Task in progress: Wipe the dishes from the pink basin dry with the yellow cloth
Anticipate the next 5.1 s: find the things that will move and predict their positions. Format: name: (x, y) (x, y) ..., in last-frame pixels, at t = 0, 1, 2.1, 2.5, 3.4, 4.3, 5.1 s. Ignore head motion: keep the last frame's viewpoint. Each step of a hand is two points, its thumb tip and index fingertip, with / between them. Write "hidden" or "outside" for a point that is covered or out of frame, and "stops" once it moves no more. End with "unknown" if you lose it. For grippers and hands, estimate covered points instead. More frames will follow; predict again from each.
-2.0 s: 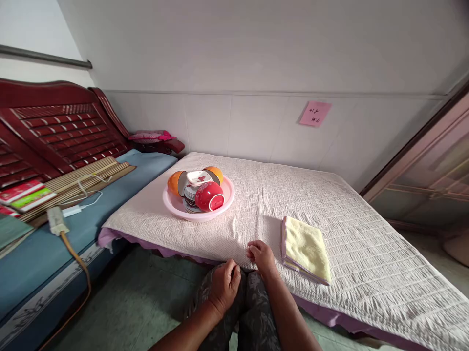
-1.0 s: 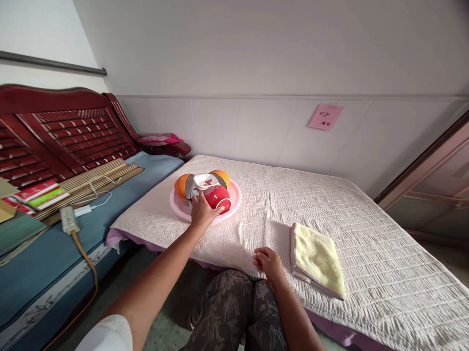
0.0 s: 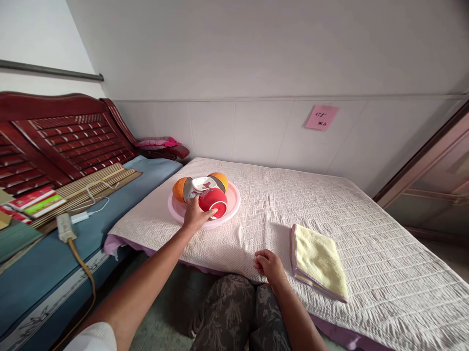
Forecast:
red bowl with white inside: (213, 203) (247, 244) (283, 250) (279, 224) (276, 218) (269, 218) (269, 219)
yellow cloth: (319, 261) (319, 261) (319, 261) (319, 261) (321, 253) (282, 223) (280, 221)
left hand: (215, 210)/(202, 194) (238, 249)/(246, 226) (265, 258)/(255, 232) (268, 226)/(269, 229) (265, 217)/(265, 220) (271, 221)/(266, 223) (266, 213)/(271, 219)
right hand: (258, 257)/(256, 256) (256, 249)/(256, 256) (293, 261)/(291, 245) unknown

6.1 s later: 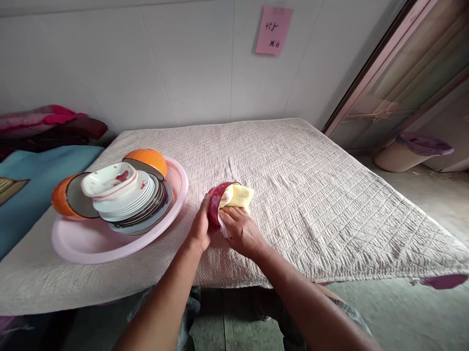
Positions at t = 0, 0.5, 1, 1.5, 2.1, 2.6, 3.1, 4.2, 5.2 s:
yellow cloth: (237, 199) (239, 198) (234, 197) (237, 198) (235, 199) (232, 200) (231, 199) (280, 187) (246, 191)
left hand: (208, 193)/(224, 195) (218, 196)/(227, 198) unknown
right hand: (222, 227)/(214, 216) (225, 228)/(217, 215) (223, 224)/(215, 217) (224, 223)/(217, 217) (224, 224)/(217, 218) (225, 225)/(216, 218) (227, 226)/(218, 221) (279, 187)/(283, 177) (248, 199)/(253, 185)

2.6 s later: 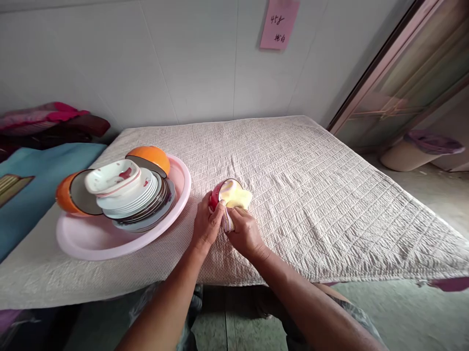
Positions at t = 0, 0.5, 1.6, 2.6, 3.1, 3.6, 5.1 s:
red bowl with white inside: (224, 196) (221, 196) (225, 202) (233, 204) (241, 196) (237, 195) (238, 198)
yellow cloth: (236, 198) (234, 197) (286, 185) (251, 189) (250, 178) (246, 222) (254, 181)
left hand: (223, 199)/(223, 192) (220, 199)/(220, 192) (212, 208)/(212, 186) (221, 206)/(223, 196) (231, 205)/(229, 198) (222, 199)/(227, 199) (220, 199)/(221, 198)
right hand: (228, 223)/(219, 217) (230, 224)/(221, 219) (284, 185)/(288, 175) (252, 197)/(257, 183) (255, 197)/(254, 191) (241, 203)/(239, 200) (251, 200)/(251, 190)

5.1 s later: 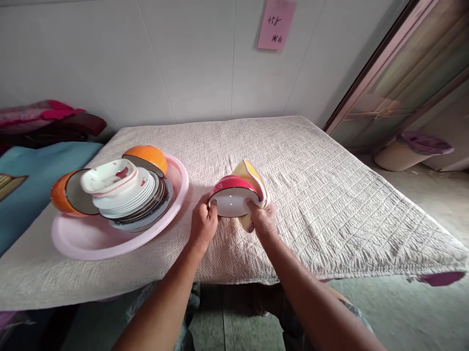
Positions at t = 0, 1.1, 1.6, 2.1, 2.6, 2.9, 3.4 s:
red bowl with white inside: (235, 197) (235, 200) (236, 208) (227, 191) (223, 187) (231, 180) hidden
yellow cloth: (251, 180) (253, 189) (253, 183) (266, 209) (264, 212) (263, 211) (268, 219)
left hand: (218, 198)/(219, 197) (218, 201)/(220, 199) (227, 207)/(225, 206) (224, 206)/(224, 206) (222, 204)/(222, 203) (227, 196)/(229, 196) unknown
right hand: (248, 199)/(248, 190) (248, 203)/(247, 194) (259, 192)/(246, 189) (275, 198)/(271, 200) (279, 204)/(275, 203) (281, 206)/(282, 208) (277, 204)/(275, 207)

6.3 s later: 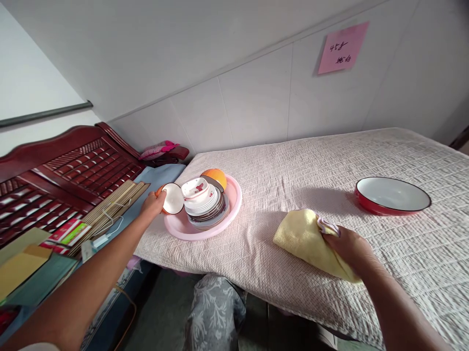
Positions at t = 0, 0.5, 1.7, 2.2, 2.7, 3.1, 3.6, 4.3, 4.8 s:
yellow cloth: (312, 243) (327, 225) (295, 222) (300, 220) (304, 223) (308, 220) (310, 221) (314, 222) (311, 223)
orange bowl with white inside: (171, 199) (197, 208) (282, 213) (286, 213) (291, 212) (296, 214) stops
left hand: (167, 190)/(162, 193) (180, 203)/(183, 197) (285, 213)/(283, 209) (272, 207)/(290, 208) (275, 206)/(289, 204) (281, 209)/(294, 215) (283, 208)/(294, 214) (284, 211)/(293, 211) (287, 214)/(292, 212)
right hand: (322, 228)/(327, 238) (345, 215)/(331, 216) (283, 241)/(279, 238) (281, 235)/(286, 237) (286, 233)/(292, 239) (290, 233)/(299, 239) unknown

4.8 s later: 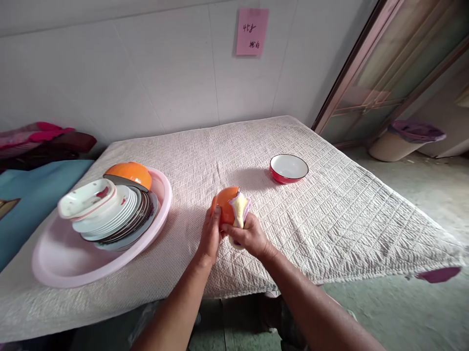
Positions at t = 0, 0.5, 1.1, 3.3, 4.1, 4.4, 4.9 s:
yellow cloth: (239, 210) (244, 208) (237, 209) (266, 191) (230, 201) (234, 199) (242, 196)
orange bowl with white inside: (226, 207) (230, 206) (226, 205) (218, 206) (216, 220) (228, 210) (224, 213)
left hand: (218, 206)/(224, 201) (221, 207)/(227, 200) (215, 206)/(229, 203) (214, 215)/(205, 198) (219, 221)/(216, 210) (210, 221)/(212, 199) (212, 219)/(211, 201)
right hand: (225, 224)/(232, 230) (229, 221)/(235, 225) (226, 227)/(231, 227) (272, 196)/(274, 191) (228, 220)/(223, 198) unknown

